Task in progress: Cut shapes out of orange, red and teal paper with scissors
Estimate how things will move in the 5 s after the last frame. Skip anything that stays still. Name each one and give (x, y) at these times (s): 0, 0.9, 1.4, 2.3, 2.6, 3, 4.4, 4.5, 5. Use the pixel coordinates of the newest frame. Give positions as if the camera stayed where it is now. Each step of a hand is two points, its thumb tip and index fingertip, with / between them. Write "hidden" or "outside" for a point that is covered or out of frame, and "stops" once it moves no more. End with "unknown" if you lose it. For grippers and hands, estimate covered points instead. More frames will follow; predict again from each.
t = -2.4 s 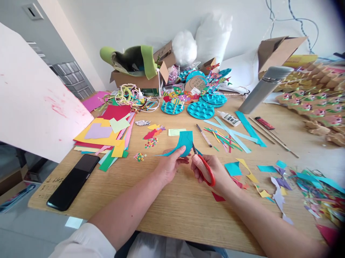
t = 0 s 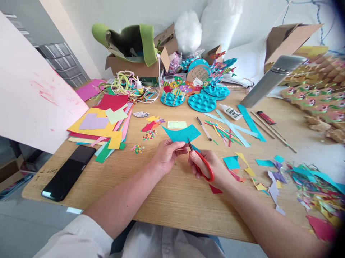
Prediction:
curved teal paper piece: (183, 134) (186, 136) (186, 136) (185, 139) stops
right hand: (184, 153)/(192, 168) (183, 157)/(192, 170) (182, 158)/(194, 170) (181, 162)/(196, 173) (181, 162)/(194, 174) (182, 158)/(192, 173) stops

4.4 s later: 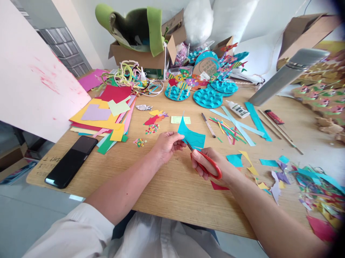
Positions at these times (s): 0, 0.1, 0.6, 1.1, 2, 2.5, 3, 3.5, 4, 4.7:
left hand: (186, 136)/(183, 138) (186, 136)/(183, 138) (186, 136)/(182, 138) (188, 139)/(186, 141) (190, 141)/(187, 144) (190, 140)/(187, 144) (191, 141)/(187, 144) (191, 141)/(187, 144) (191, 141)/(186, 144) (187, 133)/(182, 133)
right hand: (186, 153)/(195, 170) (186, 154)/(195, 170) (186, 154)/(195, 170) (186, 153)/(196, 168) (187, 152)/(199, 169) (187, 154)/(202, 169) stops

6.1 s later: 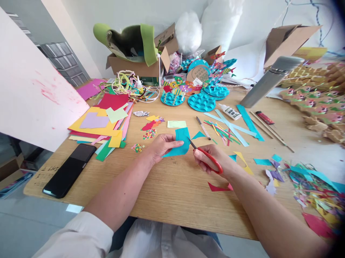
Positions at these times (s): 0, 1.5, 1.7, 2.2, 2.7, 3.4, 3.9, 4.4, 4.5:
right hand: (188, 153)/(200, 164) (190, 150)/(194, 168) (190, 150)/(194, 168) (189, 151)/(194, 168) (188, 151)/(192, 168) (189, 151)/(195, 168) stops

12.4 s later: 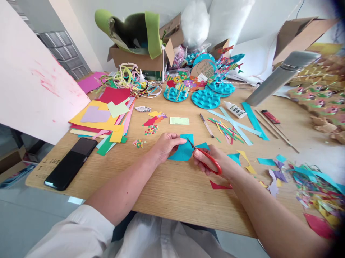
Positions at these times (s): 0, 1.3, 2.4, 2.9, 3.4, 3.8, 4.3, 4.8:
curved teal paper piece: (184, 148) (184, 149) (185, 150) (186, 150) (189, 147) (191, 145) (194, 148) (195, 146)
right hand: (186, 155)/(197, 166) (187, 154)/(198, 166) (191, 154)/(196, 165) (192, 153)/(195, 166) (196, 150)/(195, 164) (192, 157)/(198, 168) (191, 170)/(197, 168) (198, 155)/(200, 172)

